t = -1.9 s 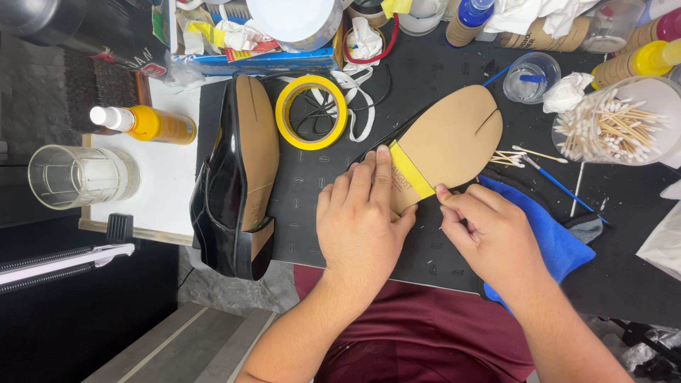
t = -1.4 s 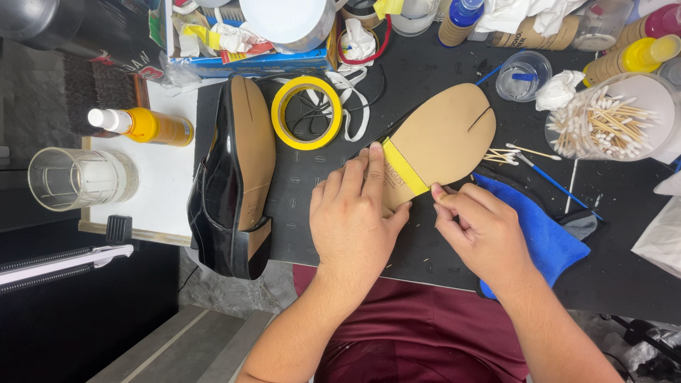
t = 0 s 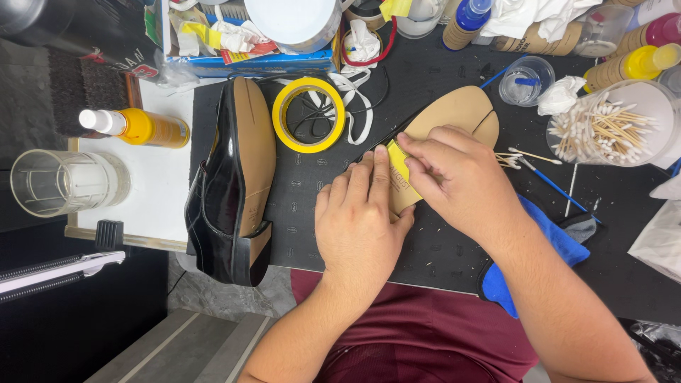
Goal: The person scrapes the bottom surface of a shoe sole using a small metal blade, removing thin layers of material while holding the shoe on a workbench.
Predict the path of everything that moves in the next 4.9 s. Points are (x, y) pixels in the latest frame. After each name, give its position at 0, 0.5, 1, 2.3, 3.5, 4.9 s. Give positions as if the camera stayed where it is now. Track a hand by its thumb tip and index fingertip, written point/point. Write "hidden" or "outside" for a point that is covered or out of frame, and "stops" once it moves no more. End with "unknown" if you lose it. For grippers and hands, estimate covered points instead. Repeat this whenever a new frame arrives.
black shoe with tan split-toe sole: (406, 181) (406, 181) (406, 180) (405, 180) (411, 171) (423, 164)
strip of yellow tape: (398, 161) (398, 161) (398, 160) (398, 161) (404, 167) (409, 172)
right hand: (411, 167)/(402, 141) (410, 165)/(401, 141) (412, 164)/(401, 138) (409, 165)/(399, 138) (422, 187)/(424, 176) (439, 215)/(436, 191)

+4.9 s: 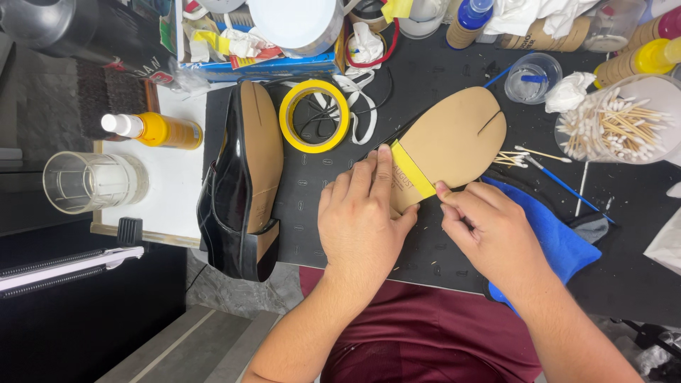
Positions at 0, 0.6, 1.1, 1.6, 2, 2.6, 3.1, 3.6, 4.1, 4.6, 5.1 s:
black shoe with tan split-toe sole: (426, 163) (413, 169) (407, 175) (400, 177) (398, 178) (398, 179) (407, 169) (415, 171) (417, 172) (412, 174) (410, 180)
small metal blade: hidden (474, 214) (406, 156) (393, 148) (392, 148) hidden hidden hidden hidden (482, 229) (474, 178)
strip of yellow tape: (412, 170) (400, 176) (399, 175) (395, 168) (393, 168) (395, 168) (400, 173) (405, 178) (406, 179) (402, 179) (404, 185)
left hand: (411, 213)/(382, 146) (390, 218)/(375, 145) (401, 220)/(373, 154) (403, 219)/(375, 153) (402, 219)/(374, 153) (406, 221)/(376, 155) (403, 222)/(377, 154) (402, 221)/(376, 153) (402, 221)/(376, 153) (393, 222)/(376, 151) (399, 222)/(385, 156)
right hand: (444, 213)/(440, 190) (478, 235)/(478, 205) (416, 176)/(411, 151) (407, 172)/(397, 145) (405, 173)/(394, 147) (406, 180)/(398, 156) (420, 196)/(413, 172) (427, 208)/(421, 185) (438, 224)/(434, 202) (491, 252)/(491, 218) (476, 184)/(476, 175)

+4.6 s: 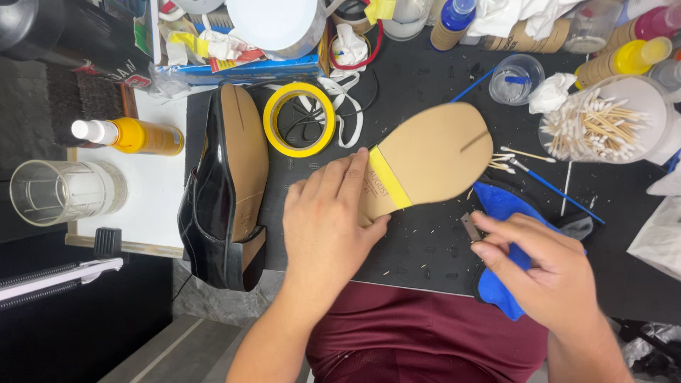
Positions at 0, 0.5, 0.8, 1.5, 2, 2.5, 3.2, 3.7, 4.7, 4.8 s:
black shoe with tan split-toe sole: (400, 173) (398, 179) (398, 179) (398, 180) (384, 183) (398, 183) (398, 184) (388, 186) stops
small metal blade: (471, 228) (463, 177) (474, 173) (459, 172) (386, 158) (426, 172) (477, 183) (476, 182) (480, 180) (490, 181)
left hand: (382, 223)/(362, 149) (388, 223)/(372, 155) (398, 220)/(379, 183) (395, 222)/(364, 153) (398, 219)/(362, 150) (393, 227)/(368, 152) (389, 228)/(363, 158) (362, 232)/(353, 165) (377, 222)/(371, 151) (376, 217)/(377, 147)
right hand: (480, 251)/(480, 217) (465, 182)/(465, 174) (476, 180)/(477, 168) (462, 184)/(464, 165) (396, 174)/(394, 150) (432, 188)/(432, 165) (481, 199)/(485, 178) (481, 199)/(485, 176) (483, 195)/(489, 175) (492, 192)/(501, 173)

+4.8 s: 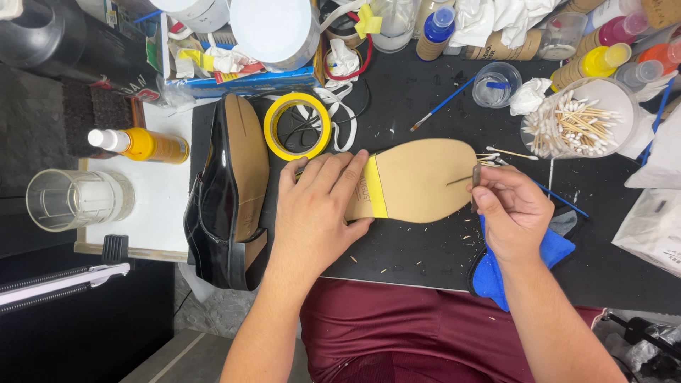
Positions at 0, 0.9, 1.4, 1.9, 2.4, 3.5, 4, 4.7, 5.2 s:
black shoe with tan split-toe sole: (379, 186) (380, 181) (376, 167) (377, 171) (377, 170) (381, 170) (376, 166) (379, 178) (379, 178)
small metal blade: (476, 181) (471, 170) (477, 171) (475, 174) (440, 206) (403, 201) (436, 186) (434, 202) (437, 202)
strip of yellow tape: (376, 187) (374, 178) (369, 160) (370, 164) (374, 171) (375, 162) (373, 159) (309, 180) (341, 116)
left hand: (366, 219)/(363, 150) (383, 215)/(373, 192) (380, 200)/(378, 183) (376, 208)/(378, 188) (370, 205)/(364, 164) (374, 212)/(371, 176) (384, 201)/(387, 197) (290, 140)/(286, 136) (317, 120)/(315, 106)
right hand: (478, 191)/(484, 173) (474, 184)/(474, 170) (483, 187)/(482, 170) (474, 192)/(493, 160) (455, 212)/(455, 203) (422, 204)/(415, 193) (453, 191)/(452, 176) (446, 203)/(444, 189) (448, 201)/(445, 192)

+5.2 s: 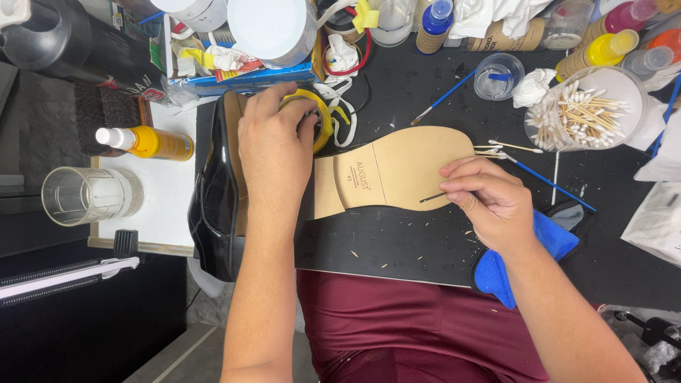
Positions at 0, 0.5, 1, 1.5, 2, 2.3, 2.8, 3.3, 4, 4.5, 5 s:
black shoe with tan split-toe sole: (377, 173) (376, 188) (375, 185) stops
small metal blade: (435, 197) (433, 187) (386, 167) (379, 159) (372, 162) (372, 160) (373, 159) (373, 160) (372, 156) (365, 149) (367, 150)
left hand: (311, 115)/(308, 101) (360, 238)/(345, 151) (366, 231)/(337, 158) (378, 222)/(340, 147) stops
right hand: (446, 195)/(443, 186) (443, 187)/(437, 180) (397, 178)/(395, 165) (389, 172)/(381, 148) (380, 177)/(374, 151) (379, 176)/(373, 151) (381, 174)/(375, 152) (382, 175)/(373, 147) (378, 170)/(370, 145) (375, 168)/(367, 145) (375, 173)/(367, 153)

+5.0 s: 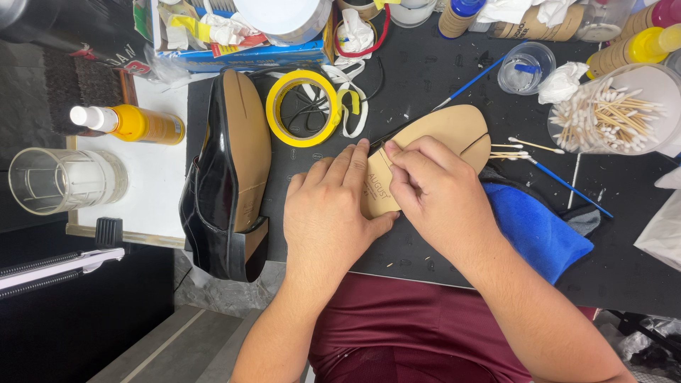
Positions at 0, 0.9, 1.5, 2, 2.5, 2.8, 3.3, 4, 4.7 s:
small metal blade: (386, 147) (389, 154) (391, 158) (394, 163) (396, 166) (399, 168) (401, 173) (407, 183) (411, 189)
right hand: (393, 172)/(387, 150) (397, 178)/(392, 158) (401, 184)/(394, 163) (403, 188)/(397, 168) (406, 189)/(401, 173) (407, 191)/(402, 175) (409, 196)/(406, 181) (413, 204)/(414, 194) (419, 212)/(414, 191)

